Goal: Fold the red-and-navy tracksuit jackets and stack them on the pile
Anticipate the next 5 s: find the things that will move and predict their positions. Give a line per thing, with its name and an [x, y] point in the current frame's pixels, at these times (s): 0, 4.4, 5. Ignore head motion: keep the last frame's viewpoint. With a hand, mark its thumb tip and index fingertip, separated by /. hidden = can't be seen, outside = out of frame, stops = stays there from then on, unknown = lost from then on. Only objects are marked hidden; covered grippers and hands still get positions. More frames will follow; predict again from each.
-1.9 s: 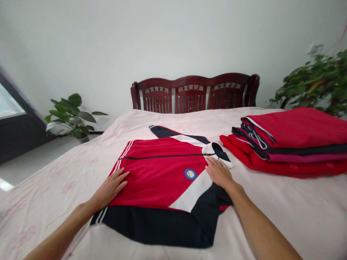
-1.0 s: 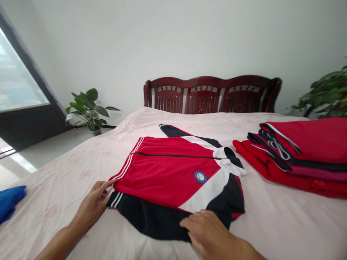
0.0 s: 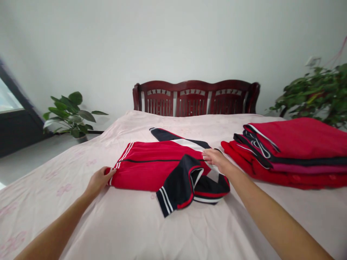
left hand: [116, 168]/[112, 172] [121, 166]/[115, 178] [110, 177]/[103, 181]
right hand: [203, 150]/[201, 152] [214, 174]/[216, 178] [212, 178]/[217, 183]

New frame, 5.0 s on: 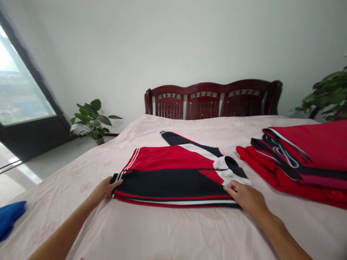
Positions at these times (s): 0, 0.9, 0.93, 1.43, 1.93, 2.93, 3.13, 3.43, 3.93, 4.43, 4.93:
red-and-navy tracksuit jacket: [178, 176] [177, 177] [177, 177] [178, 176] [176, 177] [175, 182] stops
left hand: [124, 179]/[118, 181] [145, 189]/[148, 176] [143, 188]/[147, 176] [128, 175]/[129, 169] unknown
right hand: [227, 187]/[233, 193] [193, 182]/[192, 171] [195, 182]/[194, 170] [206, 180]/[205, 171] [228, 206]/[207, 196] [193, 177]/[192, 167] [204, 171]/[203, 163] [212, 153]/[209, 153] [213, 151]/[213, 151] [211, 152]/[210, 147] [217, 154]/[217, 149]

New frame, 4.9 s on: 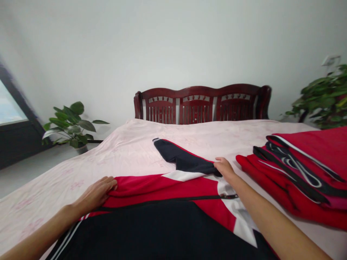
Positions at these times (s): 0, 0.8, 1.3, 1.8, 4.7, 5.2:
red-and-navy tracksuit jacket: [165, 209] [167, 210] [168, 208] [171, 213] [169, 215] [164, 220]
left hand: [106, 193]/[112, 193] [132, 195]/[136, 188] [156, 175]/[156, 179] [174, 160]/[175, 158] unknown
right hand: [216, 165]/[214, 158] [206, 162]/[203, 160] [203, 163]/[201, 165] [212, 174]/[206, 171] [216, 168]/[213, 168] [215, 165]/[211, 162]

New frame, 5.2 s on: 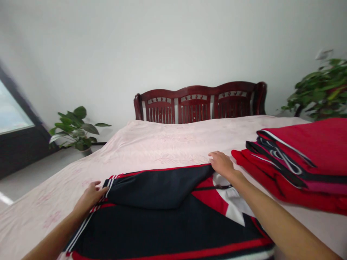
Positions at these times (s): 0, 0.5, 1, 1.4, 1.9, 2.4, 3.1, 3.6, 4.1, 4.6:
red-and-navy tracksuit jacket: [165, 209] [167, 209] [170, 210] [164, 213] [163, 214] stops
right hand: [210, 159]/[207, 157] [177, 185]/[175, 175] [195, 180]/[196, 170] [166, 230]/[168, 205] [206, 226]/[205, 203] [209, 216]/[207, 212] [217, 218]/[215, 229] [207, 252]/[200, 238] [216, 229]/outside [204, 235]/[201, 210]

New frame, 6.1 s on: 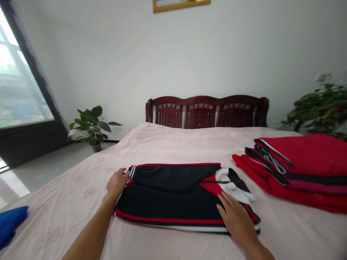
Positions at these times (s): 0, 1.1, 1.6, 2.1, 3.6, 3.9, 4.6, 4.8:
red-and-navy tracksuit jacket: [179, 195] [177, 194] [174, 195] [169, 198] stops
left hand: [129, 172]/[126, 170] [151, 171]/[151, 167] [155, 173]/[153, 168] [187, 186]/[195, 179] [191, 187]/[195, 179] [191, 187]/[195, 179] [248, 213]/[242, 196] [249, 215]/[243, 197]
right hand: [219, 205]/[218, 194] [207, 192]/[206, 183] [223, 165]/[220, 166] [218, 164]/[217, 164] [234, 191]/[237, 191] unknown

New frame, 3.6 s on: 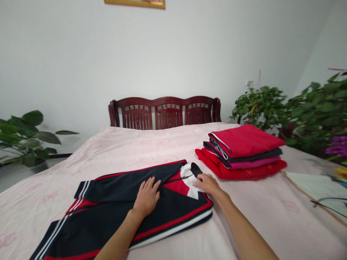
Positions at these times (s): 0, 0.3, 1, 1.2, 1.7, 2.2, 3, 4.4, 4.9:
left hand: [156, 191]/[160, 181] [156, 190]/[160, 181] [204, 201]/[200, 186] [205, 202]/[201, 188] [206, 202]/[203, 187] [203, 202]/[203, 190] [186, 190]/[182, 180] [192, 191]/[189, 180] [195, 193]/[191, 179]

